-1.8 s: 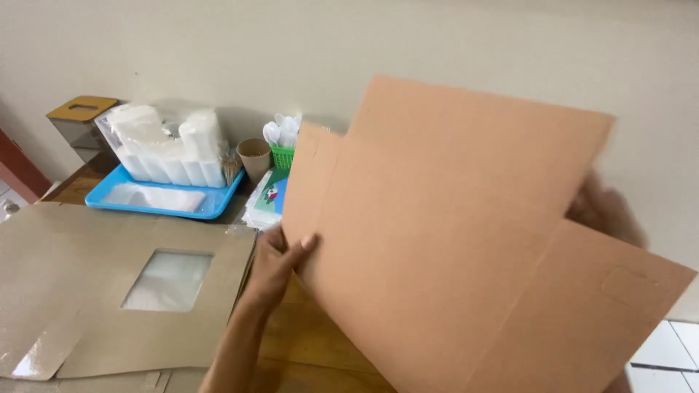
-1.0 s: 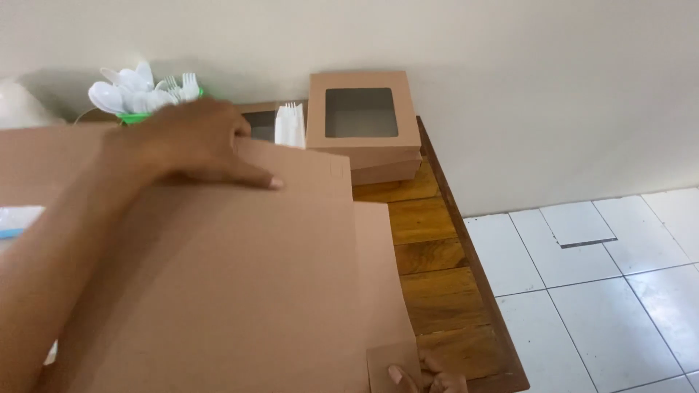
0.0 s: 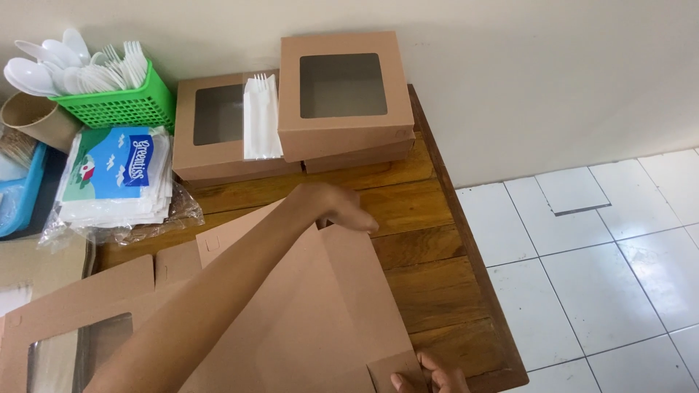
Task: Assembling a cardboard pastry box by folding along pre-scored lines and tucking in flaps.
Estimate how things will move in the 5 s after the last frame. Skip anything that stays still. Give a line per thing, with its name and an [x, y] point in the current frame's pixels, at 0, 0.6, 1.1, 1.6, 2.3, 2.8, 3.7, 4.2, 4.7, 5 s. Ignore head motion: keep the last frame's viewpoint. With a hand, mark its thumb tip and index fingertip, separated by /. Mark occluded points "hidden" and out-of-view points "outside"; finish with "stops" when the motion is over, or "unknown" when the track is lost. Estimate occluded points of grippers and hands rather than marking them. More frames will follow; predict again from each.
flat cardboard box blank with window: [218, 338] [215, 321] [221, 318] [217, 315] [211, 319] [196, 320] [198, 320] stops
left hand: [375, 229]/[351, 227] [407, 230]/[373, 172] [378, 345]/[383, 302] [365, 357]/[371, 299] [347, 332]/[335, 264] [346, 331]/[334, 267] [320, 286]/[324, 251] stops
right hand: [390, 377]/[399, 374] [392, 374]/[391, 370] outside/[413, 320] [418, 389]/[394, 331] [383, 317]/[392, 290] [352, 308]/[348, 291] [352, 279]/[349, 270] [340, 232]/[352, 215] [342, 264]/[365, 214] [346, 295]/[369, 237]

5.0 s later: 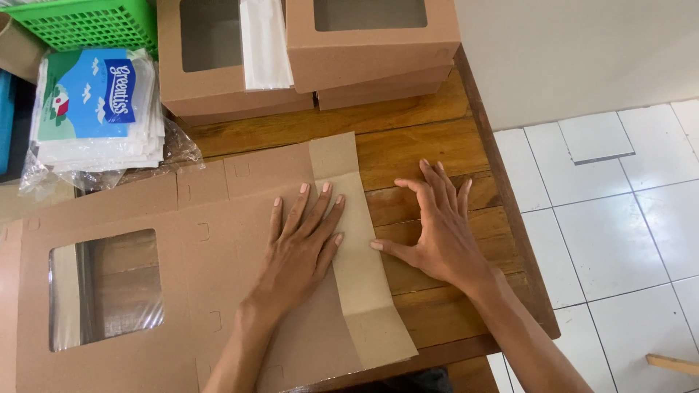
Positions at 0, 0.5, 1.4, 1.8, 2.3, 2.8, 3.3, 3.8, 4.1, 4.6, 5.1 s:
flat cardboard box blank with window: [213, 273] [213, 275] [210, 274] [209, 274] [210, 275] [210, 276] [211, 276] [206, 283] [206, 285] [207, 282] [210, 275]
left hand: [340, 237]/[345, 201] [361, 262]/[344, 198] [361, 262]/[342, 199] [349, 250]/[340, 199] [342, 241]/[342, 198] [344, 242]/[327, 188] [342, 244]/[324, 189] [317, 235]/[303, 185] [322, 237]/[311, 190] [352, 260]/[333, 198] [343, 259]/[331, 201]
right hand: [371, 248]/[396, 184] [380, 311]/[398, 230] [359, 187]/[378, 142] [359, 210]/[373, 163] [379, 287]/[387, 223] [373, 266]/[381, 211] [365, 179]/[374, 144] [389, 237]/[348, 230] [398, 216]/[392, 226] [362, 233]/[329, 202] [357, 198]/[371, 178]

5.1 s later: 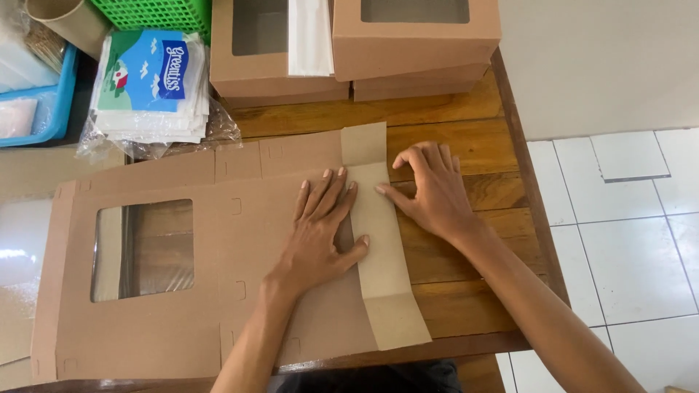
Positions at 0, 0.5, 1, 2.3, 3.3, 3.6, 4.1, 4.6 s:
flat cardboard box blank with window: [240, 246] [238, 247] [227, 253] [201, 237] [255, 248] [260, 243] [266, 243] [261, 240]
left hand: [366, 244]/[359, 187] [364, 244]/[355, 179] outside/[273, 274] [257, 99]/[240, 48] [397, 255]/[390, 211] [439, 266]/[419, 214] [425, 252]/[428, 211] [437, 202]/[392, 145]
right hand: [384, 188]/[400, 168] [393, 292]/[396, 232] [431, 243]/[404, 244] [461, 221]/[466, 191] [479, 227]/[452, 202] [485, 313]/[475, 281] [447, 300]/[432, 304] [377, 345]/[407, 328]

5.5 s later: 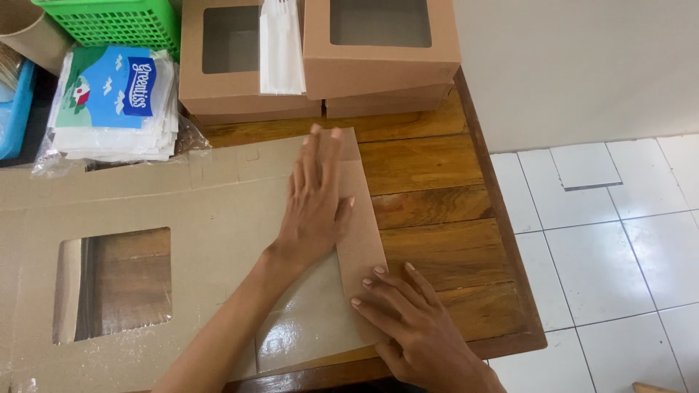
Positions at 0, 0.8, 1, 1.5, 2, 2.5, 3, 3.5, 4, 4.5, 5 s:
left hand: [343, 198]/[337, 134] [352, 265]/[357, 229] [352, 271]/[360, 223] [349, 269]/[364, 246] stops
right hand: [368, 330]/[355, 302] [364, 268]/[370, 216] [365, 267]/[368, 222] [377, 269]/[381, 234] [355, 274]/[365, 233] [353, 282]/[373, 231] [401, 278]/[422, 224] [370, 280]/[396, 217] [346, 283]/[368, 221] [378, 281]/[392, 231] [379, 282]/[396, 226]

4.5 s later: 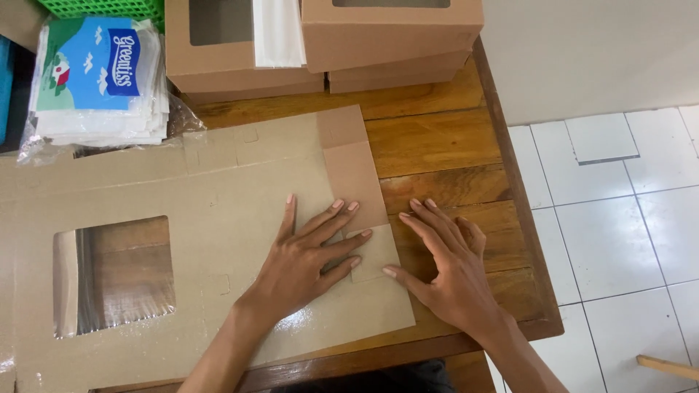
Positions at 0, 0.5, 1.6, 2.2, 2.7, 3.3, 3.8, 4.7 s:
left hand: [356, 260]/[369, 234] [357, 261]/[370, 233] [336, 137]/[345, 118] [382, 217]/[367, 184] [377, 212]/[363, 190] [376, 211]/[363, 184] [375, 213]/[364, 186] [375, 214]/[362, 191]
right hand: [387, 270]/[402, 217] [388, 270]/[406, 212] [355, 272]/[374, 195] [369, 283]/[373, 192] [335, 150]/[359, 99] [355, 146]/[370, 96] [361, 145]/[373, 97] [340, 149]/[372, 95]

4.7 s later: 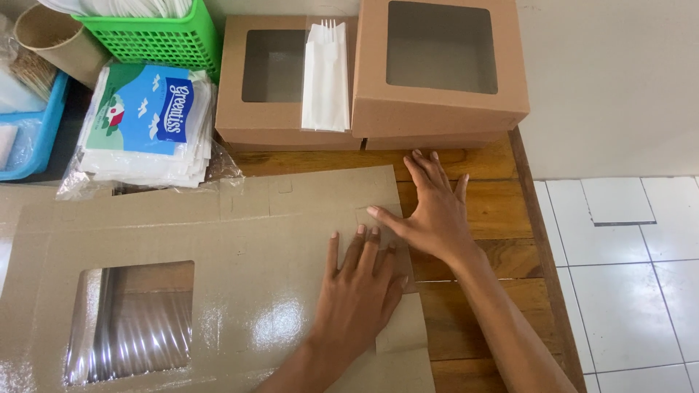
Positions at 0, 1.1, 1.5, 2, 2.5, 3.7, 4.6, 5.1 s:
flat cardboard box blank with window: [229, 295] [230, 295] [228, 303] [226, 325] [233, 318] [273, 319] [291, 300] [297, 295]
left hand: [401, 279]/[389, 253] [401, 278]/[391, 248] [404, 280]/[389, 250] [391, 273]/[381, 233] [457, 363]/[405, 275] [391, 260]/[468, 218] [464, 216]/[469, 188] [495, 355]/[511, 294]
right hand: [371, 210]/[406, 157] [375, 212]/[405, 168] [357, 215]/[406, 162] [425, 203]/[410, 183] [425, 196]/[455, 174] [531, 384]/[495, 321] [515, 351]/[540, 294] [526, 356]/[534, 331]

